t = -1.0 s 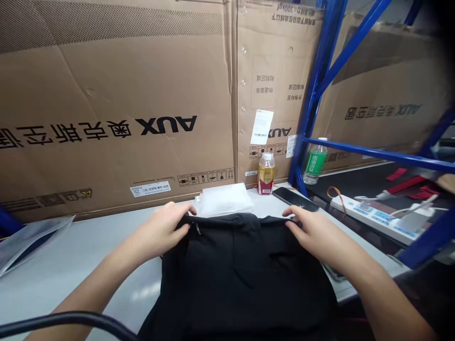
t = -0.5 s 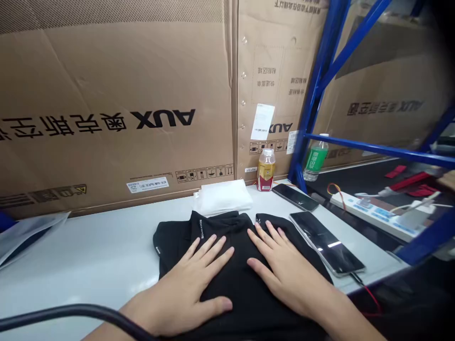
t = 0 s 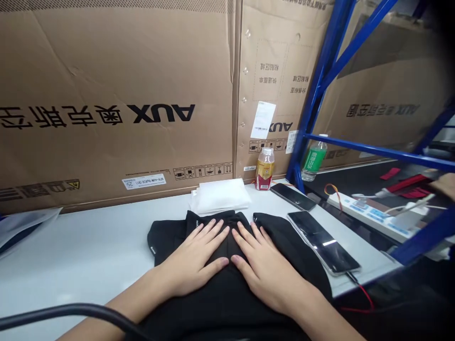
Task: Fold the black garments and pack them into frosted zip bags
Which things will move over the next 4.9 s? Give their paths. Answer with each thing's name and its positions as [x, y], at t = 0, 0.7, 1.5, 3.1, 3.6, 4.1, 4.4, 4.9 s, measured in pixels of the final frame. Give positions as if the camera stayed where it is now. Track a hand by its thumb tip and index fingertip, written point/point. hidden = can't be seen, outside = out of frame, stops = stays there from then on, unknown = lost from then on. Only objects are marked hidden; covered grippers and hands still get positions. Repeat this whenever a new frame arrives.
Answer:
black garment: [229, 268] [230, 270] [223, 271] [230, 273] [241, 273] [228, 266] [228, 263] [222, 258]
left hand: [225, 263]/[231, 230] [226, 265]/[230, 232] [213, 241]/[220, 230] unknown
right hand: [232, 259]/[232, 232] [243, 257]/[233, 236] [266, 268]/[253, 268] [298, 285]/[282, 272] [287, 276]/[289, 257] [249, 268]/[231, 253] [268, 243]/[260, 234] [247, 234]/[256, 237]

